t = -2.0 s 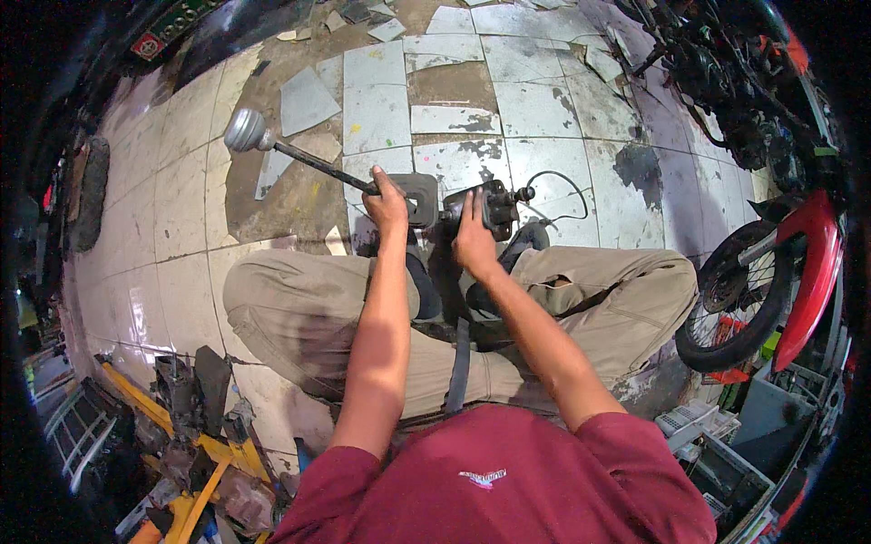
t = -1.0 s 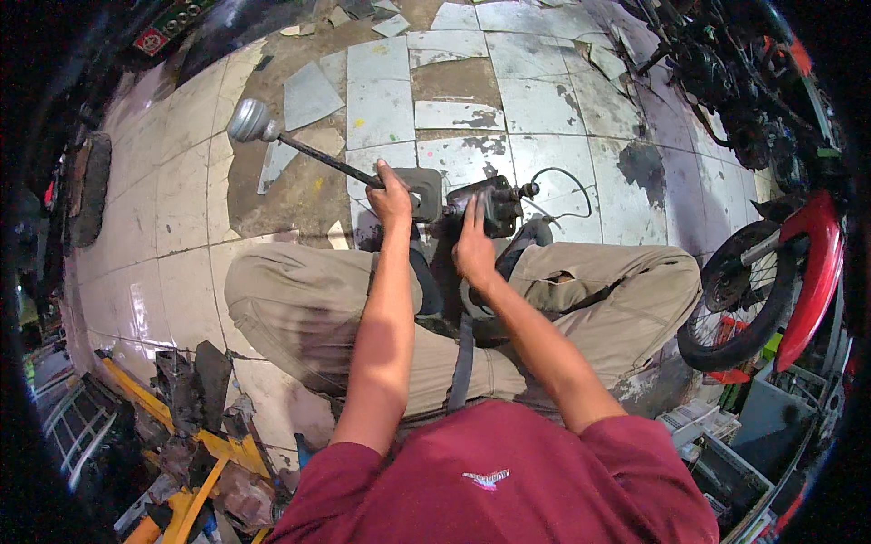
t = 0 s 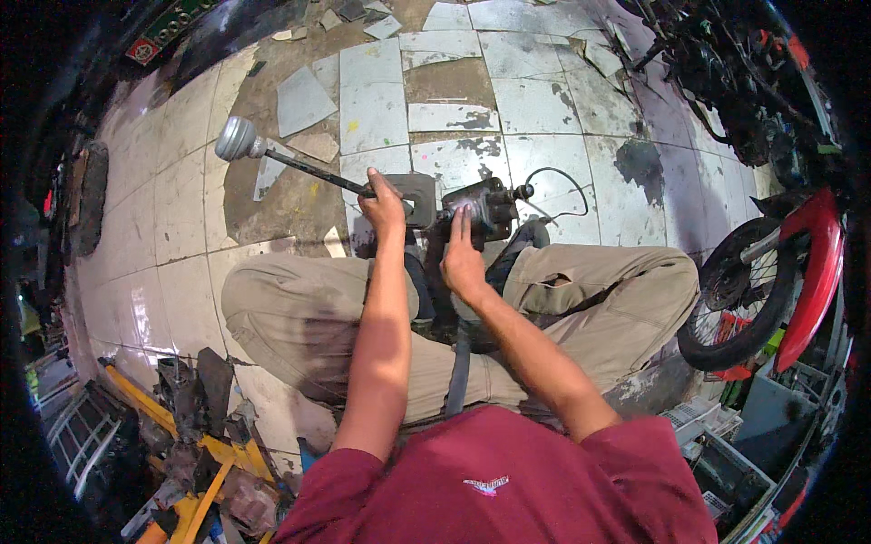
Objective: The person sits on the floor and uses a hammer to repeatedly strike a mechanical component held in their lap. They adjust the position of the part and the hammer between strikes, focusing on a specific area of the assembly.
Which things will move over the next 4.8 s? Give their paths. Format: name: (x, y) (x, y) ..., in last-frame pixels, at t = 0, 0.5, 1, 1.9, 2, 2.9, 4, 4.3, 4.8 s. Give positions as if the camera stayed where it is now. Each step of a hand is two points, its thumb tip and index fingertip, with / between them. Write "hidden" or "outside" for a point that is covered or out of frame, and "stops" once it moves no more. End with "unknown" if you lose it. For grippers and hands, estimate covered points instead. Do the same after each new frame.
right hand: (453, 254)/(465, 209) (462, 230)/(474, 190) (453, 245)/(467, 201) (457, 253)/(468, 209) (462, 242)/(470, 199) (457, 254)/(468, 210) (460, 223)/(470, 185) (460, 219)/(464, 191) (458, 241)/(462, 206)

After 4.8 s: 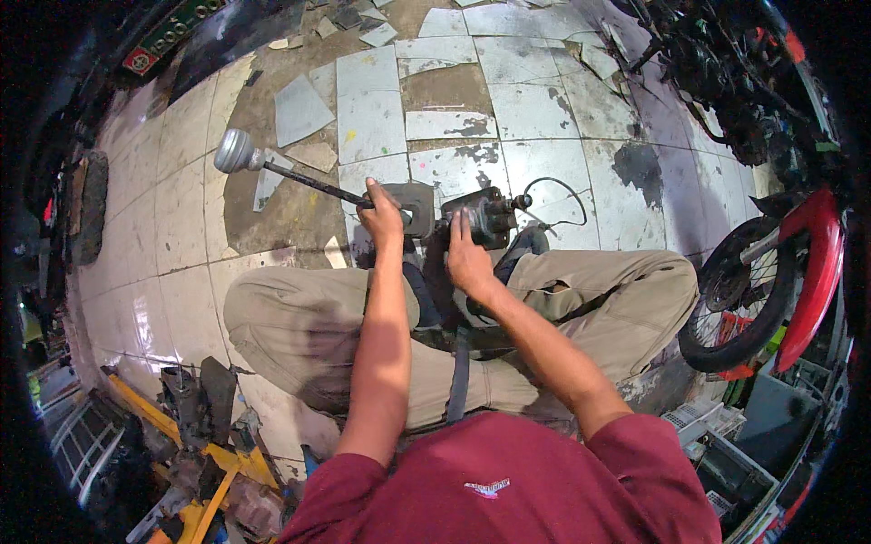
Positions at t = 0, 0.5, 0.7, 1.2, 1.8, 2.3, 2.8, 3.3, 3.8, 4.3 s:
gear shift lever assembly with silver knob and black housing: (418, 212) (421, 206) (417, 211) (424, 206) (445, 224) (431, 225) (425, 228) (437, 222) stops
left hand: (368, 178)/(392, 204) (371, 172)/(395, 196) (369, 177)/(392, 201) (377, 167)/(395, 198) (405, 175)/(425, 218) (379, 182)/(398, 215) (367, 186)/(388, 220) (388, 178)/(406, 212) stops
right hand: (459, 249)/(462, 214) (463, 243)/(473, 201) (458, 259)/(469, 215) (473, 224)/(473, 189) (482, 252)/(494, 218) (467, 257)/(483, 217) (455, 270)/(473, 230) (466, 252)/(485, 212) (473, 251)/(489, 208) (468, 257)/(484, 216)

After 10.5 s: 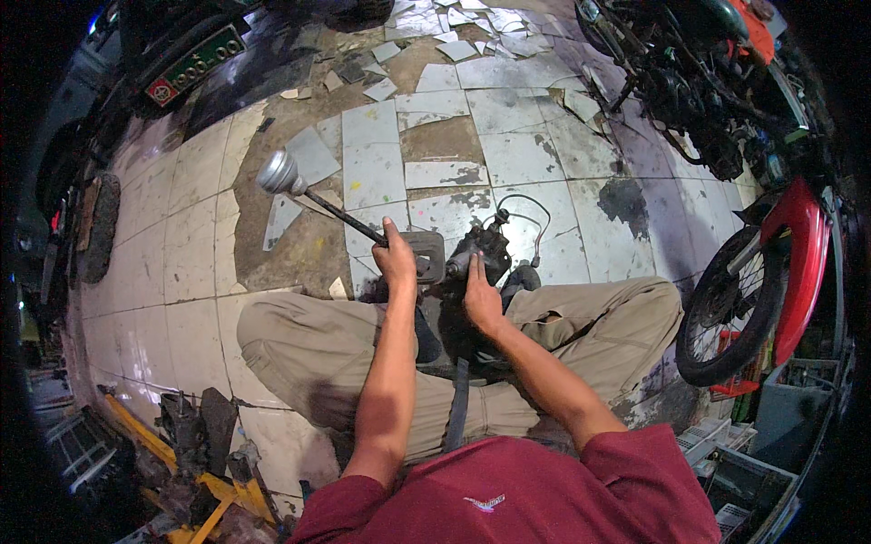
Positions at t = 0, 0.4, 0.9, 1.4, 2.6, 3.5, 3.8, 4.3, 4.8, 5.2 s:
right hand: (474, 290)/(478, 257) (466, 293)/(472, 260) (470, 289)/(478, 255) (472, 286)/(480, 253) (461, 298)/(471, 256) (460, 296)/(477, 254) (464, 295)/(477, 252) (472, 271)/(478, 254) (477, 264)/(481, 257) (475, 262)/(477, 255)

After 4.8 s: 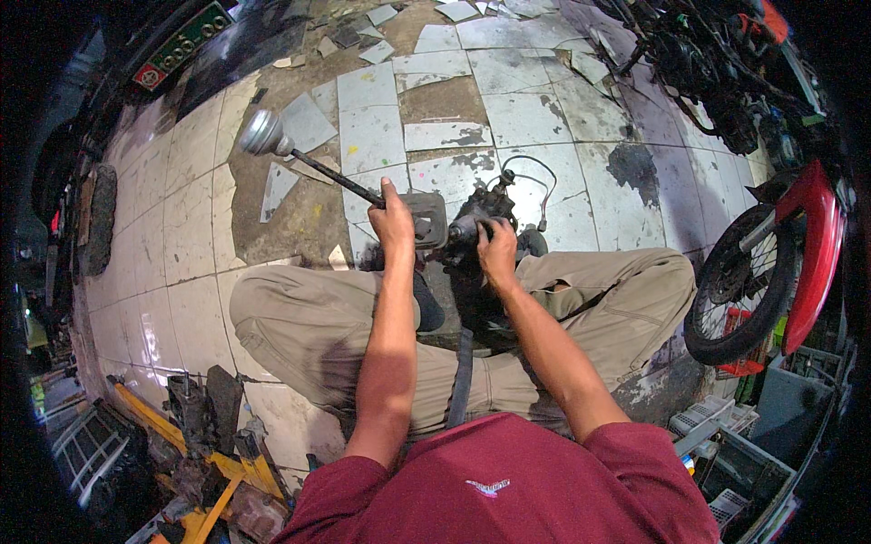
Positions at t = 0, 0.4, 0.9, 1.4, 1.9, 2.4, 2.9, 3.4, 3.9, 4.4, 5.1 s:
right hand: (481, 228)/(485, 220) (478, 225)/(481, 218) (480, 227)/(484, 219) (479, 226)/(483, 219) (480, 227)/(484, 222) (476, 226)/(479, 221) (482, 223)/(486, 218) (482, 223)/(487, 217) (481, 223)/(485, 218) (477, 221)/(481, 213) (494, 183)/(498, 185)

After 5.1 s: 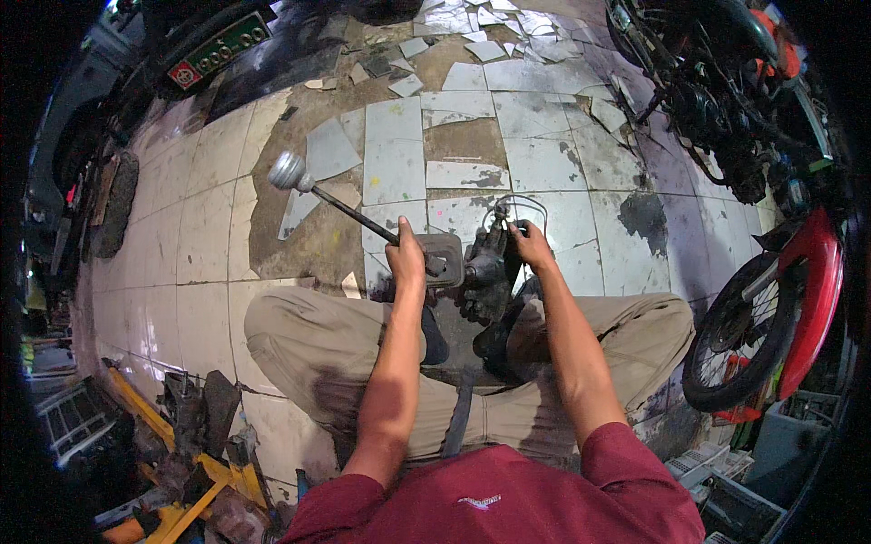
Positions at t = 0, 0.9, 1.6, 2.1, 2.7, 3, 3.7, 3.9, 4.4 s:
gear shift lever assembly with silver knob and black housing: (441, 261) (426, 248) (429, 264) (418, 264) (413, 258) (416, 253) stops
left hand: (400, 219)/(412, 246) (362, 208)/(384, 233) (359, 211)/(378, 236) (370, 218)/(389, 231) (381, 218)/(391, 231) (382, 215)/(392, 237) (373, 217)/(383, 235) stops
right hand: (510, 227)/(513, 229) (512, 244)/(516, 243) (502, 248)/(509, 241) (440, 263)/(451, 259) (461, 261)/(463, 252) (469, 277)/(467, 253) (473, 288)/(479, 252) (469, 288)/(479, 251) (469, 284)/(483, 246)

